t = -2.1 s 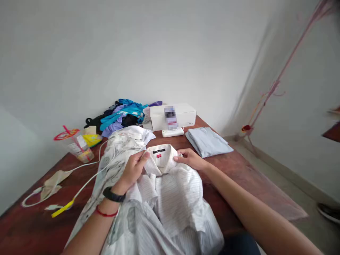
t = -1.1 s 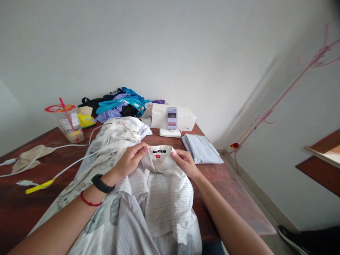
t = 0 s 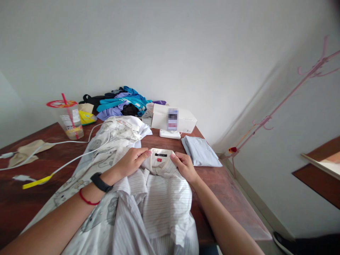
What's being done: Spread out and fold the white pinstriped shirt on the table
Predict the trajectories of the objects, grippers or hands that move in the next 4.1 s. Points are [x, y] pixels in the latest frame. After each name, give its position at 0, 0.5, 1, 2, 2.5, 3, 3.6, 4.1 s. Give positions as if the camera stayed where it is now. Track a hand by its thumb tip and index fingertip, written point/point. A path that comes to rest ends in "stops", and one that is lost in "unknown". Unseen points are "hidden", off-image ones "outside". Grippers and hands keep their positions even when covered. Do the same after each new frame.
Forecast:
white pinstriped shirt: [158, 202] [158, 202] [158, 201] [159, 200] [157, 198] [161, 194] [155, 203] [153, 208]
left hand: [152, 152]/[144, 161] [152, 152]/[144, 161] [151, 150]/[143, 158] [151, 149]/[144, 158] [149, 148]/[147, 155] [148, 155]/[149, 144] [145, 159]/[150, 148] [145, 156]/[149, 143]

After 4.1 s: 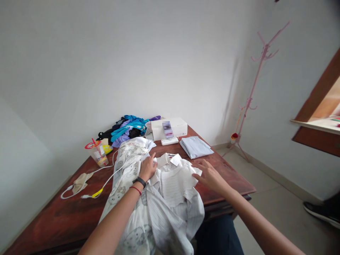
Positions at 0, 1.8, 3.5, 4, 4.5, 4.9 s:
white pinstriped shirt: [171, 197] [189, 194] [182, 189] [181, 191] [182, 194] [178, 197]

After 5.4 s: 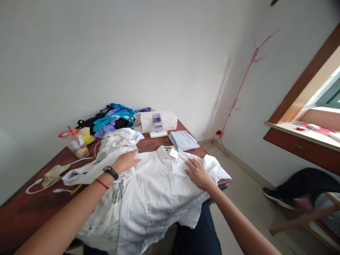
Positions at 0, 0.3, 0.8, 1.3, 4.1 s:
left hand: [140, 159]/[138, 152] [139, 159]/[136, 154] [127, 157]/[122, 161] [151, 151]/[149, 147] [159, 168]/[158, 157]
right hand: [186, 169]/[185, 162] [185, 170]/[184, 162] [182, 171]/[180, 162] [170, 162]/[169, 153] [225, 167]/[223, 175]

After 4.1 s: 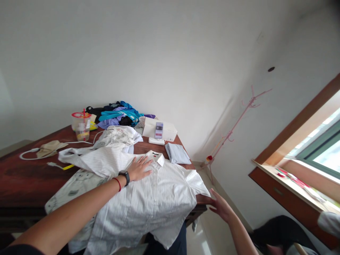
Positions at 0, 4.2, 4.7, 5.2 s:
left hand: [151, 171]/[153, 161] [123, 159]/[121, 156] [156, 182]/[160, 173] [152, 185]/[155, 172]

